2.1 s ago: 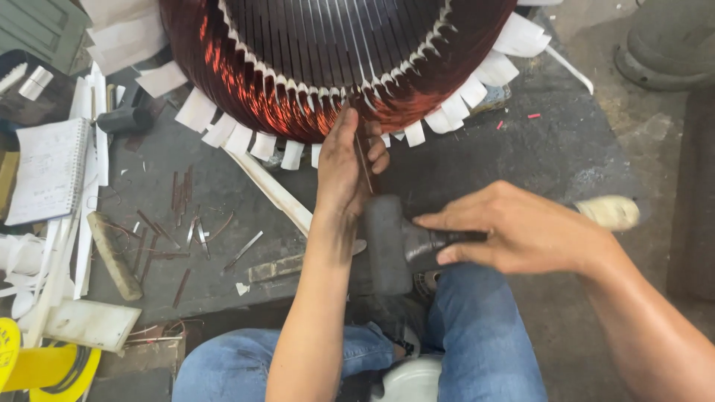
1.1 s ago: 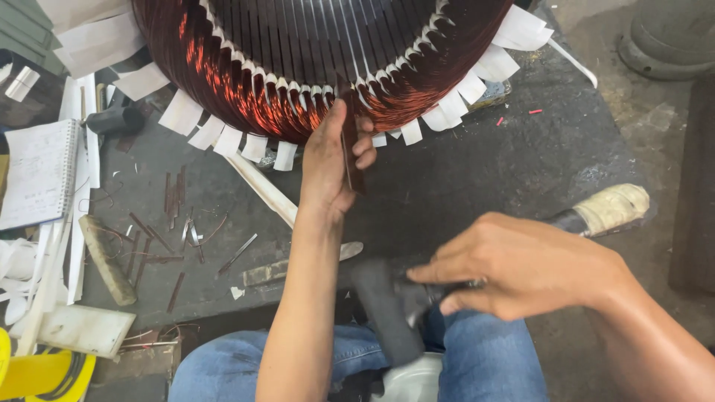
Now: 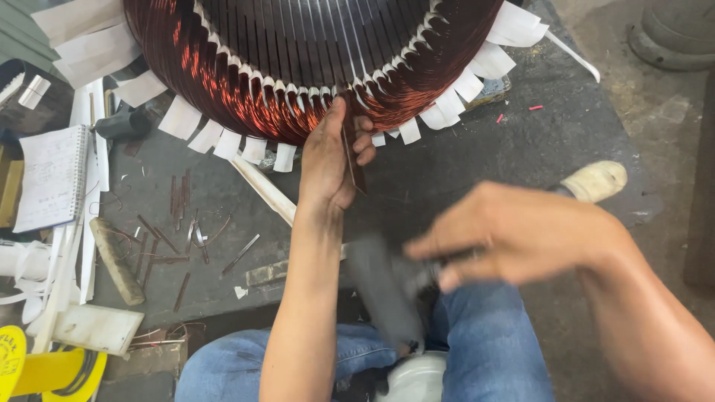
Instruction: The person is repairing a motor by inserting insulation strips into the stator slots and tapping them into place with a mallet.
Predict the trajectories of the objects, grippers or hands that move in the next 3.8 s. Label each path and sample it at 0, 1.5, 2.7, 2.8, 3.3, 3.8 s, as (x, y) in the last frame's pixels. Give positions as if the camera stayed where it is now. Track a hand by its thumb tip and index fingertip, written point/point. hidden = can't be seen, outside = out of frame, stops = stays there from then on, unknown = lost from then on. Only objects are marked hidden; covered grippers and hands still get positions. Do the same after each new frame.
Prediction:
black rubber mallet with taped handle: (464, 251) (480, 244) (453, 168) (416, 132) (355, 79) (363, 57)
flat dark brown fiber plate: (352, 145) (335, 157) (349, 100) (353, 90) (370, 68) hidden
left hand: (340, 101)/(352, 108) (320, 112)/(338, 116) (355, 140)/(347, 118) (360, 115)/(357, 120) (376, 105)/(381, 110) (373, 101)/(380, 106)
right hand: (441, 290)/(403, 251) (453, 269)/(426, 224) (504, 282)/(520, 190) (476, 230)/(484, 143) (422, 150)/(403, 101) (428, 138)/(414, 79)

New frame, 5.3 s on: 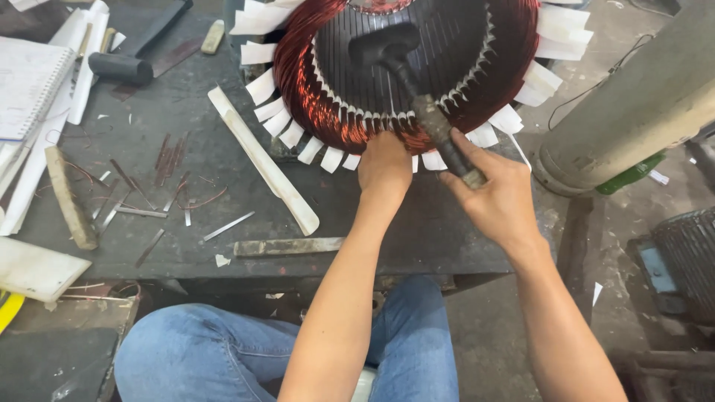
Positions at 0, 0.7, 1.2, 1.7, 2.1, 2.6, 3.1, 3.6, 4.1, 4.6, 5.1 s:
black rubber mallet with taped handle: (425, 108) (482, 207) (487, 224) (499, 231) stops
thin dark insulation strip: hidden hidden hidden hidden (120, 166) (249, 159) (328, 136) (385, 120) (390, 121) hidden hidden
left hand: (394, 152)/(395, 156) (340, 228)/(332, 243) (329, 220)/(321, 184) (164, 176)/(156, 178) (164, 183)/(160, 184) (255, 195)/(252, 187) (328, 222)/(330, 201) (336, 246)/(328, 245) (338, 264)/(329, 260) (338, 277)/(331, 271) (331, 273)/(323, 268)
right hand: (446, 179)/(451, 138) (522, 275)/(528, 232) (494, 211)/(489, 192) (490, 195)/(486, 208) (480, 201)/(479, 192) (416, 198)/(416, 188) (353, 174)/(355, 170) (397, 128)/(392, 119) (394, 128)/(390, 123) (409, 142)/(398, 134) (397, 127)/(397, 133)

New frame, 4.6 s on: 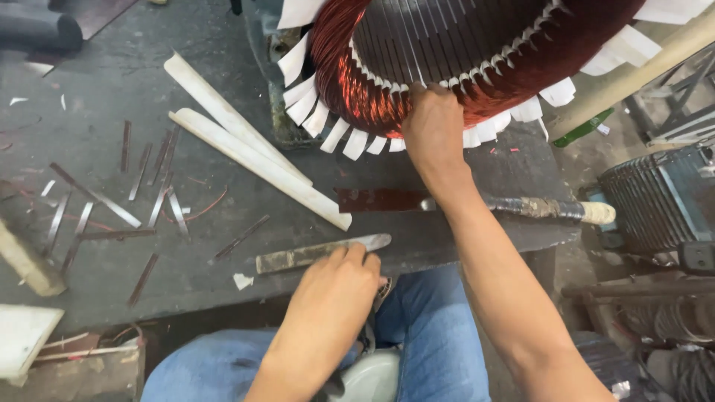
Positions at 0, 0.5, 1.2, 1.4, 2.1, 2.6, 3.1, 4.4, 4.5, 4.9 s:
black rubber mallet with taped handle: (520, 208) (520, 208) (520, 208) (520, 208) (520, 208) (521, 205) (544, 306) (529, 286) (541, 308) (537, 297)
flat dark brown fiber plate: (385, 201) (385, 201) (385, 201) (385, 201) (385, 201) (397, 193) (442, 189) (436, 175) (432, 180) (430, 177)
left hand: (381, 281)/(370, 274) (372, 278)/(360, 272) (369, 282)/(355, 269) (375, 274)/(362, 265) (345, 223)/(341, 214) (391, 207)/(380, 185) (449, 167)/(458, 158) (430, 149)/(426, 113) (428, 153)/(426, 117) (425, 152)/(421, 118)
right hand: (432, 113)/(419, 104) (419, 96)/(418, 102) (413, 96)/(419, 105) (423, 107)/(420, 103) (483, 181)/(494, 170) (505, 218)/(520, 194) (539, 316)/(519, 297) (501, 313)/(479, 279) (514, 338)/(486, 311) (507, 331)/(483, 294)

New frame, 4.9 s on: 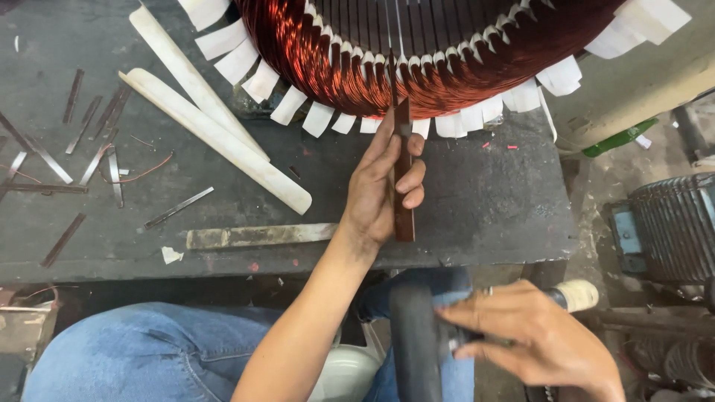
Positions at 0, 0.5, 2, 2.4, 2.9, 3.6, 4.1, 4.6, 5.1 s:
black rubber mallet with taped handle: (486, 329) (501, 338) (540, 240) stops
flat dark brown fiber plate: (403, 170) (402, 170) (325, 228) (318, 221) (300, 214) (349, 234) (287, 336) (291, 317) (319, 307)
thin dark insulation strip: (393, 80) (393, 76) hidden (404, 53) hidden hidden hidden hidden (336, 181)
thin dark insulation strip: hidden hidden (96, 117) (96, 117) (96, 117) (96, 117) (96, 117) (99, 133) (243, 101)
left hand: (397, 140)/(401, 100) (396, 142)/(403, 107) (324, 191)/(339, 200) (308, 187)/(327, 195) (286, 171)/(310, 175) (344, 230)/(359, 229) (256, 365)/(284, 372) (265, 339)/(288, 352) (325, 306)/(318, 328)
right hand: (454, 361)/(434, 314) (478, 369)/(463, 321) (461, 132)/(471, 152) (390, 61)/(418, 70) (399, 68)/(415, 80) (369, 190)/(378, 189) (137, 163)/(134, 159) (119, 123)/(125, 121) (359, 149)/(334, 126)

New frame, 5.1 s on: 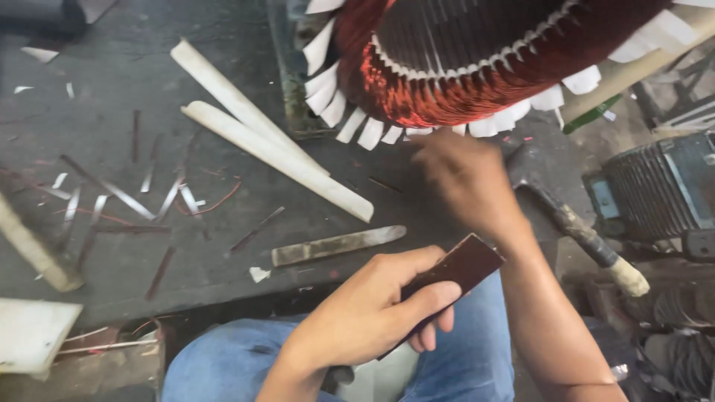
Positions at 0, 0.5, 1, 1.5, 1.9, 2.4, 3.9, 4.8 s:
black rubber mallet with taped handle: (564, 218) (564, 218) (564, 218) (564, 218) (564, 218) (564, 218) (575, 217) (584, 223)
flat dark brown fiber plate: (438, 290) (437, 274) (445, 278) (455, 278) (465, 289) (430, 274) (456, 141) (445, 133)
thin dark insulation strip: (308, 122) (445, 78) (444, 81) (448, 77) (448, 74) (451, 81) (454, 80) (442, 75)
left hand: (456, 287)/(451, 306) (457, 268)/(451, 285) (461, 276)/(453, 301) (466, 279)/(455, 307) (472, 291)/(462, 314) (449, 261)/(448, 284) (446, 109)/(460, 96) (435, 99)/(448, 89)
right hand: (428, 155)/(406, 137) (459, 88)/(449, 73) (450, 92)/(446, 74) (444, 100)/(440, 74) (451, 92)/(436, 69) (440, 91)/(443, 104) (520, 196)/(540, 154) (535, 255)/(510, 212)

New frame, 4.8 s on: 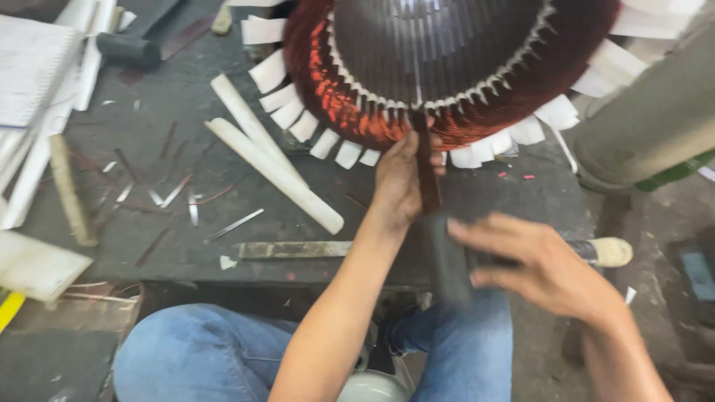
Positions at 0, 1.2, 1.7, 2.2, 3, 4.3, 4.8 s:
black rubber mallet with taped handle: (520, 257) (518, 274) (525, 274) (500, 256) (531, 236) (588, 302) (633, 373)
flat dark brown fiber plate: (426, 162) (425, 147) (422, 145) (422, 138) (401, 151) hidden hidden
left hand: (414, 128)/(431, 120) (412, 116)/(431, 113) (411, 117)/(430, 113) (411, 113)/(430, 110) (401, 110)/(420, 107) unknown
right hand: (474, 287)/(450, 236) (479, 289)/(460, 236) (497, 297)/(474, 243) (461, 270)/(444, 218) (466, 255)/(459, 201) (496, 275)/(517, 260) (567, 369)/(584, 346)

